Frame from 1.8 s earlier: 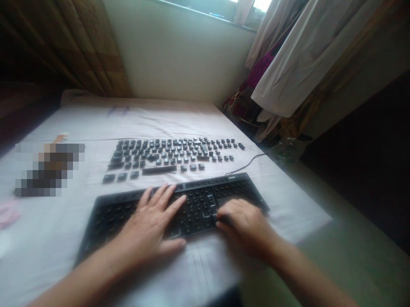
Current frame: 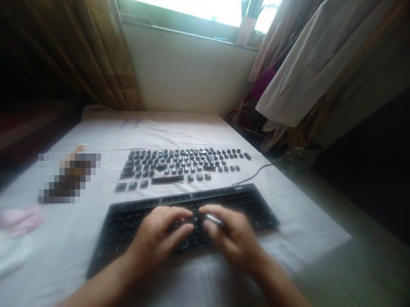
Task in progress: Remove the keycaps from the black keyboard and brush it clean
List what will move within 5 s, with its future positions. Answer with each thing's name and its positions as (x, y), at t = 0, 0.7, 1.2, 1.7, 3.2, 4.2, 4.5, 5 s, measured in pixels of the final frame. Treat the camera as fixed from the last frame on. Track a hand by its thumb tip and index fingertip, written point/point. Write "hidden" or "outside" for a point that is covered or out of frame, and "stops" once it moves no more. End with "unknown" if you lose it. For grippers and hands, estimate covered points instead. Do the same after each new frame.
wire keycap puller: (215, 220) (230, 174) (224, 173) (254, 163) (258, 208) (245, 220) (242, 219) (241, 216)
black keycap: (196, 220) (218, 174) stops
left hand: (191, 224)/(191, 216) (185, 220)/(191, 210) (183, 221)/(191, 212) (189, 238)/(193, 206) (164, 257)/(174, 207) (168, 259)/(176, 209) stops
right hand: (209, 221)/(199, 215) (222, 176)/(219, 173) (219, 178)/(215, 173) (250, 162)/(245, 174) (242, 211)/(243, 212) (232, 229)/(228, 233) (230, 225)/(228, 230) (230, 222)/(227, 229)

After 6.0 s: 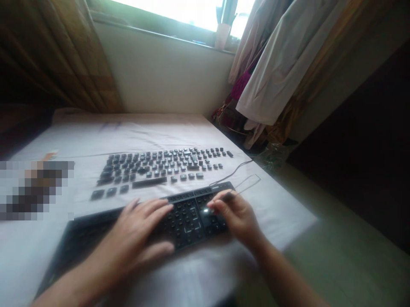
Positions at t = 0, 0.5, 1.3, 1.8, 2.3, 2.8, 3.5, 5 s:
wire keycap puller: (228, 196) (212, 204) (201, 211) (220, 176) (214, 172) (243, 164) (282, 187) (249, 191)
black keycap: (206, 211) (193, 213) (188, 211) (207, 176) stops
left hand: (169, 245)/(172, 210) (195, 220)/(196, 219) (188, 215)/(192, 208) (187, 213)/(188, 201) (183, 214)/(187, 208) (179, 214)/(184, 206) (180, 226)/(185, 202) (179, 219)/(180, 199)
right hand: (215, 201)/(213, 205) (200, 208)/(197, 211) (193, 214)/(190, 211) (210, 181)/(208, 179) (207, 175)/(207, 171) (230, 167)/(230, 162) (270, 189)/(276, 196) (236, 194)/(245, 201)

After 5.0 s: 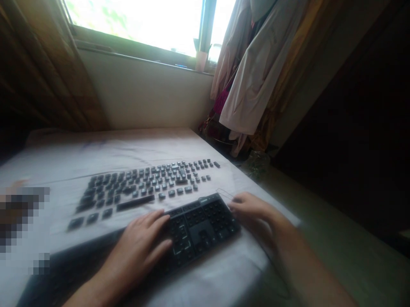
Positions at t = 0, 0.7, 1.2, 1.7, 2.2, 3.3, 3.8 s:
black keyboard: (140, 252) (140, 252) (140, 252) (148, 255) (140, 256) (146, 242) (146, 242)
wire keycap puller: (237, 201) (224, 177) (220, 179) (212, 180) (216, 176) (202, 230) (200, 231)
left hand: (169, 240)/(170, 218) (167, 241)/(171, 217) (170, 238)/(170, 219) (167, 284)/(176, 220) (151, 277)/(168, 218) (162, 280)/(157, 218) unknown
right hand: (226, 206)/(234, 212) (226, 164)/(216, 179) (210, 176)/(210, 182) (203, 182)/(202, 183) (208, 178)/(205, 182) (196, 235)/(197, 240) (194, 238)/(196, 241)

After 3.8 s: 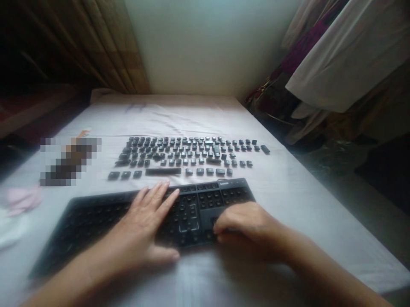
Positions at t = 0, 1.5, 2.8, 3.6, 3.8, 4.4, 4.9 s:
wire keycap puller: (225, 230) (258, 189) (252, 183) (251, 174) (252, 174) (296, 163) (260, 184)
black keycap: (217, 236) (224, 196) (231, 186) (237, 172) stops
right hand: (217, 237)/(218, 238) (238, 193)/(237, 193) (234, 183)/(232, 187) (240, 172)/(238, 173) (240, 174)/(239, 175) (286, 151)/(260, 158) (242, 195)/(242, 194)

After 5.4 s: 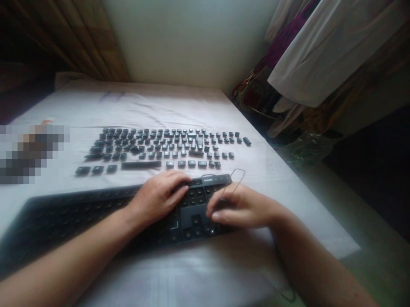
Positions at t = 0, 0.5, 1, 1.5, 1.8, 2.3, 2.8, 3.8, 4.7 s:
wire keycap puller: (224, 203) (215, 215) (206, 219) (233, 187) (227, 179) (224, 189) (225, 190) (240, 167) (256, 162)
black keycap: hidden hidden (203, 231) (211, 216) (206, 198) (201, 200) (203, 187) (227, 161) (225, 164)
left hand: (186, 187)/(191, 182) (185, 186)/(191, 182) (185, 186)/(191, 182) (185, 187)/(190, 181) (199, 203)/(199, 187) (199, 204)/(203, 200) (198, 195)/(201, 190) (179, 189)/(183, 190) (183, 234)/(196, 209)
right hand: (212, 217)/(209, 218) (205, 223)/(206, 232) (198, 226)/(208, 233) (218, 195)/(214, 211) (216, 183)/(210, 193) (211, 194)/(203, 200) (213, 189)/(215, 187) (230, 165)/(230, 162) (240, 155)/(234, 158)

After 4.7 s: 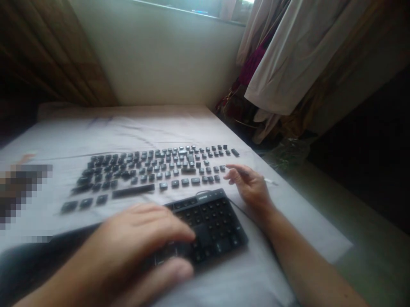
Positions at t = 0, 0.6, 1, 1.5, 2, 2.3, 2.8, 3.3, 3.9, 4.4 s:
wire keycap puller: (245, 175) (239, 211) (236, 219) (236, 234) (234, 250) (238, 244) (249, 213) (216, 214) (217, 211) (243, 172)
black keycap: hidden hidden hidden hidden (219, 250) (221, 249) (224, 232) (197, 220) (195, 208) (224, 174)
left hand: (182, 268)/(192, 237) (190, 270)/(196, 207) stops
right hand: (230, 171)/(224, 172) (228, 226)/(224, 227) (230, 243)/(222, 231) (227, 248)/(225, 243) (225, 256)/(223, 252) (228, 249)/(224, 247) (234, 221)/(232, 223) (203, 221)/(200, 219) (207, 212)/(201, 206) (229, 177)/(226, 174)

